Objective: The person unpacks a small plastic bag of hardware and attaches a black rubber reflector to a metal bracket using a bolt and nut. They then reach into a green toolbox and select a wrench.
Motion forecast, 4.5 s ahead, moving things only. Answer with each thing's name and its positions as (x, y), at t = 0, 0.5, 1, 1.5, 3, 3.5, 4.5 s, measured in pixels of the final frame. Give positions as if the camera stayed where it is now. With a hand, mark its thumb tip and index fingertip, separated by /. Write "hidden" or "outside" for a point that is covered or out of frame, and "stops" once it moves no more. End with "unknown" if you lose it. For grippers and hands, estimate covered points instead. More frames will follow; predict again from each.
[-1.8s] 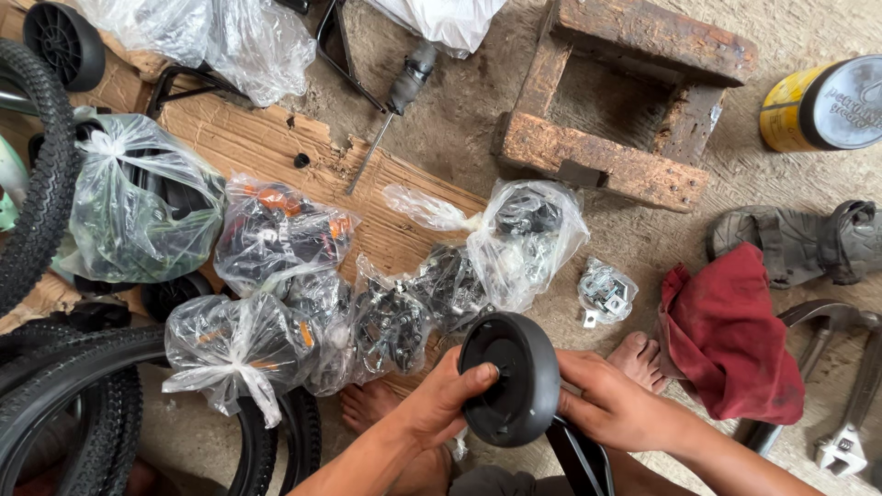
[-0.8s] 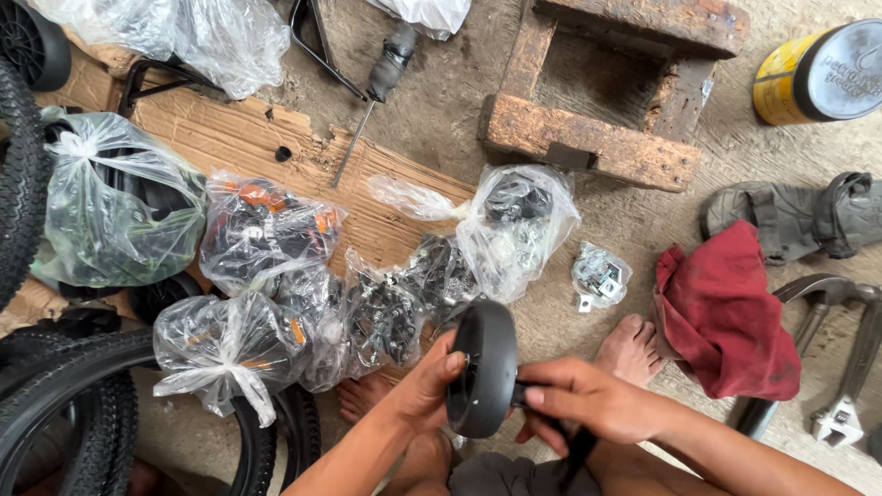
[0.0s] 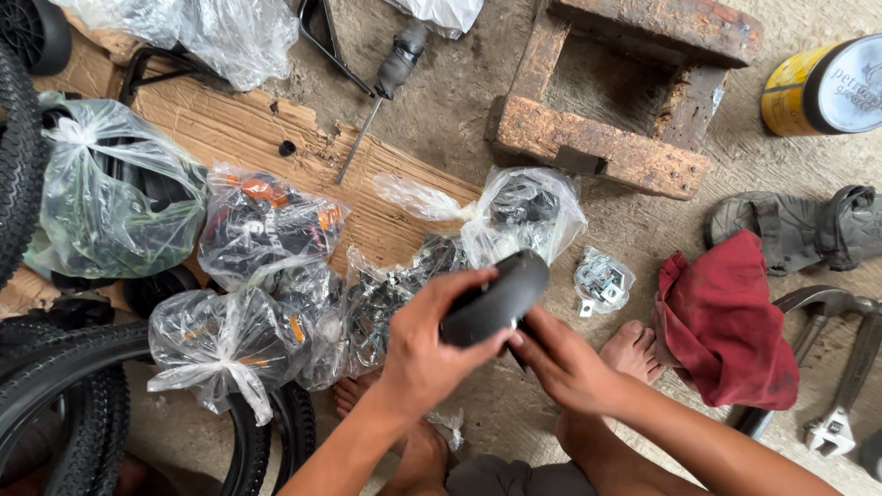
black training wheel with metal bracket: (495, 300) (487, 289) (509, 310) (533, 321) (454, 266) (581, 297) hidden
left hand: (514, 335)/(484, 270) (491, 305)/(483, 287) (518, 334)/(486, 287) (533, 344)/(506, 296) (456, 272)/(451, 252) (559, 355)/(540, 296) outside
right hand: (514, 339)/(502, 315) (511, 330)/(492, 341) (532, 348)/(542, 325) (547, 351)/(544, 327) (537, 425)/(505, 410) (616, 315)/(571, 298) (409, 430)/(408, 382)

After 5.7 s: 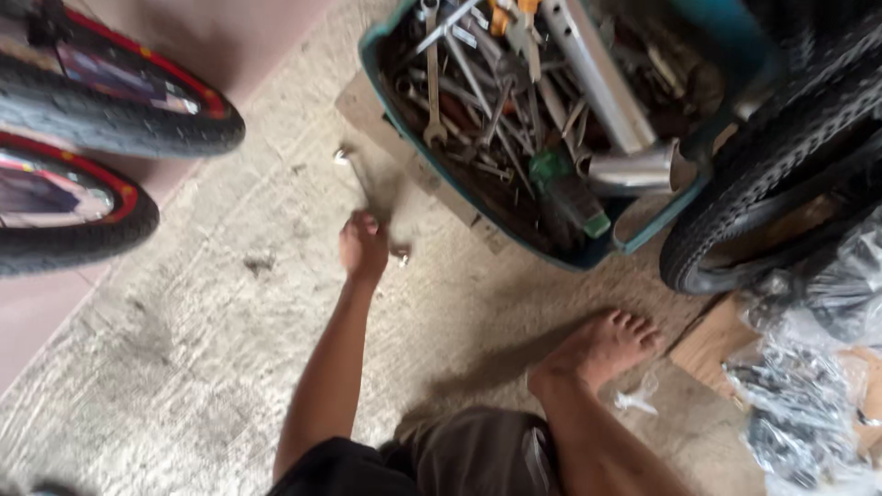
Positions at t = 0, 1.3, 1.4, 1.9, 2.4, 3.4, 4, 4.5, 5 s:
long double-ended ring wrench: (369, 207) (532, 322) (564, 326) (601, 350) (628, 363) (617, 347) (565, 356) (535, 361) (535, 361)
left hand: (384, 218)/(372, 214) (544, 348)/(538, 313) (568, 361)/(563, 309) (614, 374)/(618, 333) (594, 364)/(653, 324) (629, 363)/(657, 362) (565, 371)/(563, 348) (548, 212)/(564, 178) (538, 197)/(573, 156)
right hand: (589, 353)/(632, 318) (656, 365)/(668, 354) (671, 374)/(681, 361) (663, 377)/(682, 364) (658, 402)/(700, 378) (655, 403)/(695, 369) (654, 404)/(696, 373) (650, 402)/(691, 363) (609, 420)/(677, 363)

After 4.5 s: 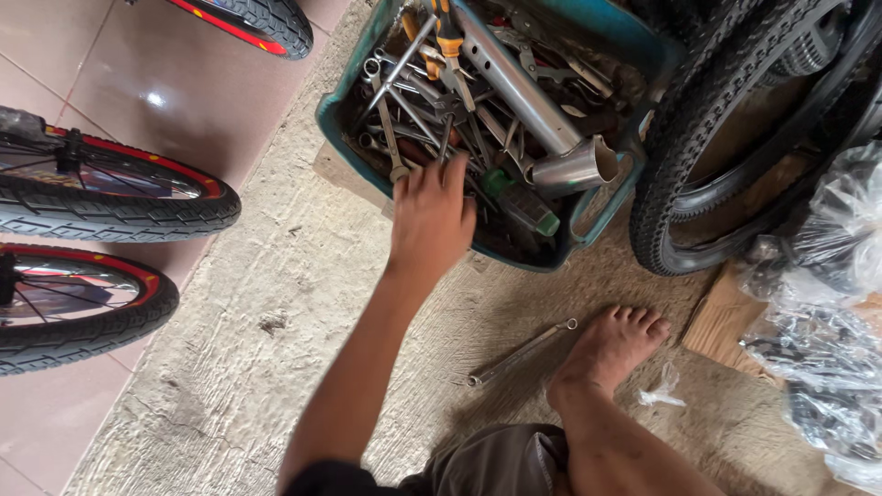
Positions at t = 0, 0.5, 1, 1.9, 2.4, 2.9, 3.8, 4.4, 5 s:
silver combination wrench: hidden hidden hidden hidden hidden hidden hidden (501, 261) (533, 267)
green-handled screwdriver: (521, 203) (521, 203) (521, 203) (539, 122) (550, 37) (530, 17) (529, 67) stops
steel tube with cylindrical head: (529, 105) (529, 105) (529, 105) (559, 79) (616, 60) (620, 35) (578, 66) stops
left hand: (463, 199)/(467, 167) (456, 189)/(474, 149) (462, 209)/(484, 110) (484, 142)/(497, 93) (495, 104)/(504, 37) (497, 102)/(487, 17) (504, 220)/(498, 210) (479, 304)/(471, 312) (492, 324)/(487, 325)
right hand: (603, 355)/(632, 312) (561, 375)/(611, 311) (561, 368)/(608, 298) (590, 355)/(621, 312) (595, 314)/(624, 292) (601, 335)/(624, 301) (582, 350)/(618, 304) (577, 353)/(620, 301) (582, 359)/(611, 313)

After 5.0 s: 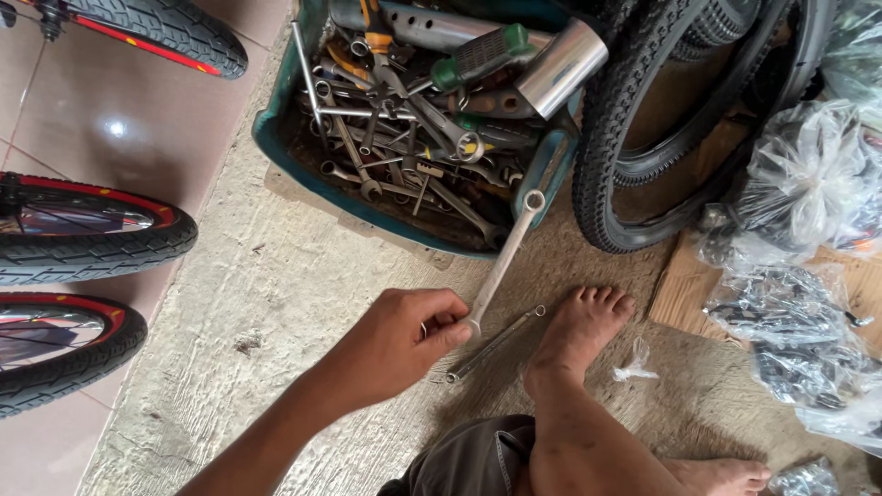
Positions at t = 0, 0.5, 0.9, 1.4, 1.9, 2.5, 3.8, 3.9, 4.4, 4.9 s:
silver combination wrench: (502, 266) (406, 58) hidden hidden hidden hidden hidden hidden hidden hidden
short offset ring wrench: hidden hidden hidden hidden (406, 217) (430, 197) (341, 62) stops
left hand: (465, 331)/(461, 332) (415, 151)/(417, 123) (386, 202)/(395, 178) (376, 208)/(386, 185) (369, 207)/(388, 208) (417, 197)/(419, 199) (370, 204)/(381, 201) (369, 203)/(380, 198) (358, 204)/(382, 173) (366, 181)/(365, 183)
right hand: (567, 352)/(591, 301) (577, 336)/(601, 304) (574, 330)/(597, 301) (564, 344)/(589, 286) (571, 326)/(592, 297) (565, 343)/(585, 295) (575, 324)/(593, 289) (580, 324)/(595, 286) (558, 343)/(584, 296) (553, 352)/(587, 299)

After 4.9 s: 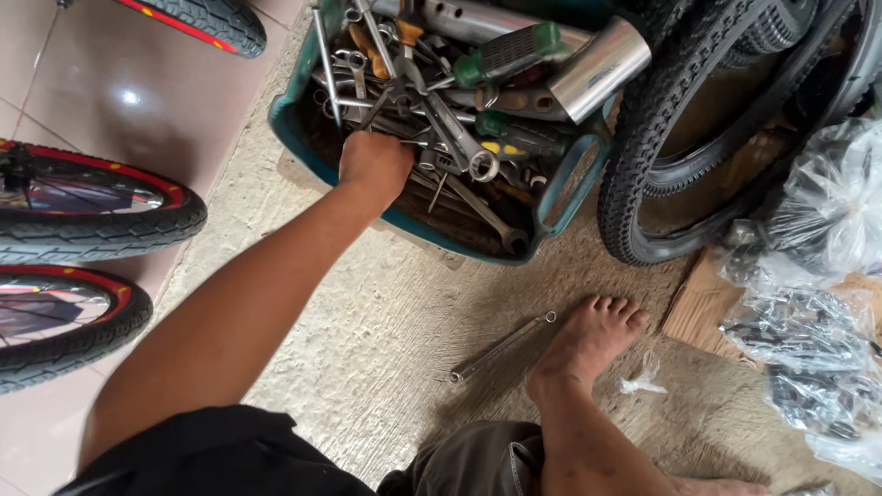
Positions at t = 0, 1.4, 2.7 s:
green-handled screwdriver: (507, 54) (507, 54) (484, 64)
steel tube with cylindrical head: (565, 48) (565, 48) (558, 29)
left hand: (389, 169)/(388, 170) (442, 169)/(460, 146) (469, 104)/(468, 37)
right hand: (576, 359)/(615, 306) (593, 308)/(621, 296) (597, 327)/(604, 310)

